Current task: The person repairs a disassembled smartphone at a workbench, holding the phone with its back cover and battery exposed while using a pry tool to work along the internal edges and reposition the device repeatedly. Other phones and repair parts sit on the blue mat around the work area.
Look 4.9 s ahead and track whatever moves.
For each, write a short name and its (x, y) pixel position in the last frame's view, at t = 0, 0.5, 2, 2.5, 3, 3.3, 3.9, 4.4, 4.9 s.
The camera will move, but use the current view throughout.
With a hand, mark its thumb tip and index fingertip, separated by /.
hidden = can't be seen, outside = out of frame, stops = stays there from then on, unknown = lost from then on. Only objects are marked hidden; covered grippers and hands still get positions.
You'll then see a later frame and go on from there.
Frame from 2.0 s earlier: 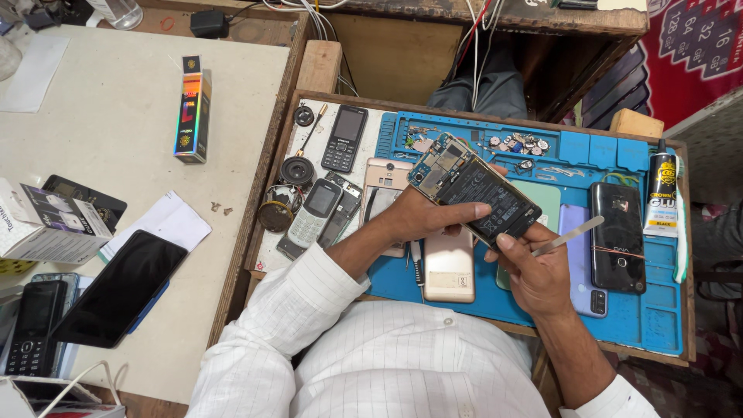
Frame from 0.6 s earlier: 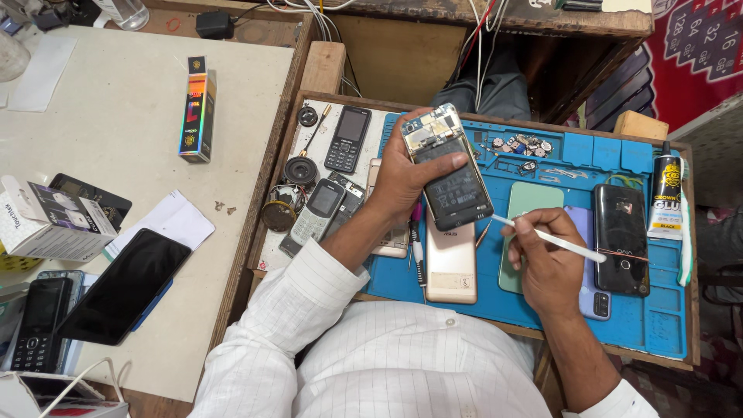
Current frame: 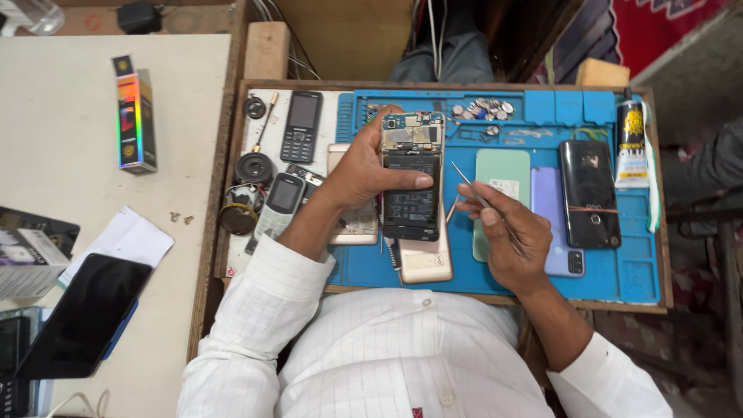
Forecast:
opened smartphone with exposed battery: (411, 176) (411, 180) (408, 189) (411, 201) (414, 171) (421, 169) (433, 158) (447, 158) (426, 144)
thin metal pry tool: (488, 207) (485, 214) (483, 235) (493, 226) (472, 233) (482, 233) (512, 224) (538, 216) (522, 209)
left hand: (426, 183)/(417, 125) (426, 191)/(425, 141) (417, 187)/(416, 159) (422, 203)/(429, 171) (425, 162)/(424, 141) (428, 156)/(425, 120) (430, 147)/(422, 117) (433, 190)/(437, 102) (415, 174)/(420, 96)
right hand: (484, 212)/(479, 183) (475, 215)/(469, 192) (472, 227)/(467, 208) (480, 216)/(473, 198) (447, 227)/(446, 212) (454, 227)/(452, 220) (480, 203)/(470, 202) (512, 187)/(496, 198) (510, 193)/(499, 194)

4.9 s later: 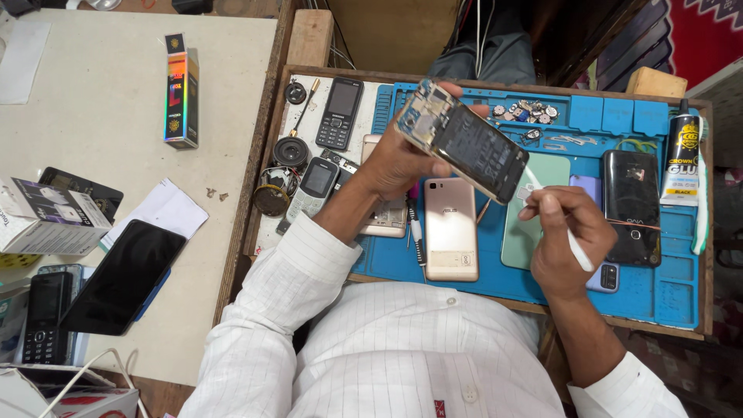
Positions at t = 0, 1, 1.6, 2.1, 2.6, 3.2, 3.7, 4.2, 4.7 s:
opened smartphone with exposed battery: (462, 142) (471, 150) (448, 132) (419, 121) (412, 126) (408, 127) (421, 137) (440, 153) (441, 148)
thin metal pry tool: (558, 218) (507, 242) (508, 242) (488, 245) (480, 248) (484, 246) (495, 217) (493, 231) (499, 226)
left hand: (448, 171)/(461, 92) (439, 165)/(476, 109) (409, 126)/(448, 82) (362, 82)/(436, 73) (359, 78)/(443, 81) (359, 77)/(446, 82) (373, 84)/(462, 89) (399, 98)/(483, 105) (420, 102)/(479, 101)
right hand: (546, 200)/(534, 201) (481, 230)/(477, 211) (486, 227)/(479, 211) (469, 238)/(464, 223) (458, 245)/(456, 226) (466, 239)/(458, 224) (467, 223)/(473, 205) (463, 230)/(464, 223) (469, 225)/(478, 218)

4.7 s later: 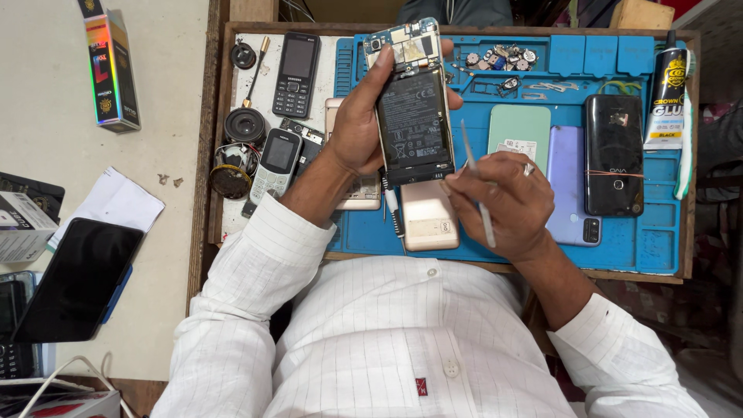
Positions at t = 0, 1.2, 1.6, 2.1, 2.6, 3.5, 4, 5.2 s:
opened smartphone with exposed battery: (411, 103) (409, 108) (414, 113) (416, 115) (464, 113) (450, 109) (452, 107) (460, 110)
thin metal pry tool: (477, 183) (478, 179) (483, 182) (483, 185) (513, 177) (497, 167) (498, 166) (514, 170)
left hand: (383, 51)/(449, 46) (389, 70)/(437, 82) (398, 81)/(444, 88) (394, 80)/(443, 93) (429, 98)/(455, 88) (414, 90)/(442, 74) (417, 90)/(444, 81) (417, 87)/(450, 67)
right hand: (446, 186)/(454, 177) (453, 182)/(445, 161) (455, 180)/(446, 166) (455, 185)/(444, 168) (482, 158)/(466, 155) (468, 178)/(458, 141) (470, 176)/(459, 137) (487, 153)/(466, 139)

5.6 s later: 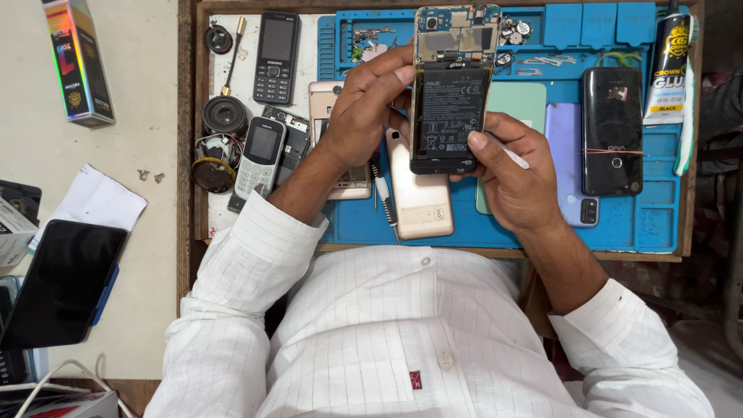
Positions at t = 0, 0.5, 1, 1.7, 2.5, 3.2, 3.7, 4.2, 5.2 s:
opened smartphone with exposed battery: (452, 91) (446, 93) (439, 99) (441, 109) (440, 111) (439, 113) (439, 111) (435, 111) (432, 106)
thin metal pry tool: (504, 151) (492, 150) (488, 154) (487, 157) (492, 156) (491, 156) (490, 156) (484, 152) (481, 147)
left hand: (403, 73)/(436, 50) (409, 71)/(431, 79) (407, 66)/(414, 94) (404, 75)/(429, 54) (389, 58)/(430, 33) (391, 61)/(424, 48) (393, 62)/(425, 45) (393, 56)/(423, 45) (392, 51)/(422, 30)
right hand: (479, 135)/(458, 123) (467, 143)/(451, 124) (463, 149)/(447, 131) (458, 154)/(449, 136) (466, 152)/(448, 139) (465, 152)/(449, 140) (463, 151)/(446, 138) (457, 149)/(442, 140) (453, 145)/(440, 131)

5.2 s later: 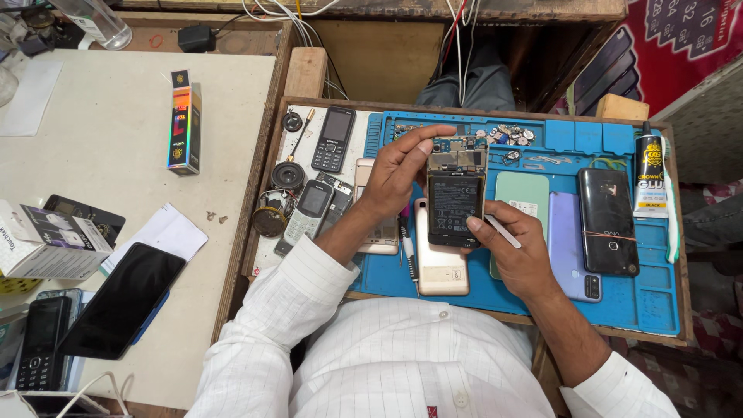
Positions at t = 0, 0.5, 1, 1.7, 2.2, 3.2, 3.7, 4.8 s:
opened smartphone with exposed battery: (456, 189) (454, 191) (452, 193) (452, 191) (450, 194) (446, 214) (445, 222) (424, 177)
thin metal pry tool: (498, 228) (496, 229) (495, 231) (494, 227) (494, 230) (500, 240) (491, 241) (481, 236)
left hand: (427, 144)/(452, 131) (423, 146)/(447, 140) (422, 146)/(442, 145) (425, 145)/(444, 141) (437, 160)/(448, 147) (405, 208)/(476, 165) (419, 264)/(474, 195) (381, 125)/(452, 122)
right hand: (474, 223)/(462, 210) (472, 225)/(462, 212) (470, 227)/(460, 214) (469, 224)/(458, 212) (469, 226)/(457, 215) (476, 236)/(456, 229) (462, 243)/(455, 216) (451, 264)/(463, 219)

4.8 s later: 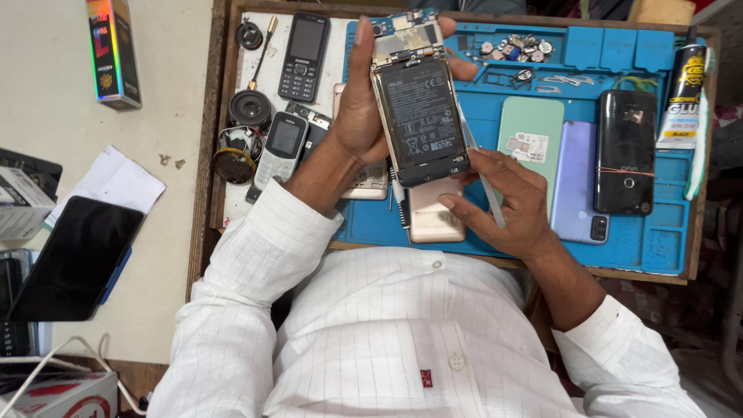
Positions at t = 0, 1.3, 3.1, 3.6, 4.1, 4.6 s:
opened smartphone with exposed battery: (417, 99) (467, 94) (514, 89) (558, 71) (546, 69) (486, 105)
left hand: (363, 29)/(453, 25) (435, 152)/(435, 43) unknown
right hand: (445, 201)/(461, 149) (548, 135)/(512, 140) (586, 120)/(537, 120) (621, 124)/(579, 100) (600, 115)/(572, 94) (532, 143)/(510, 131)

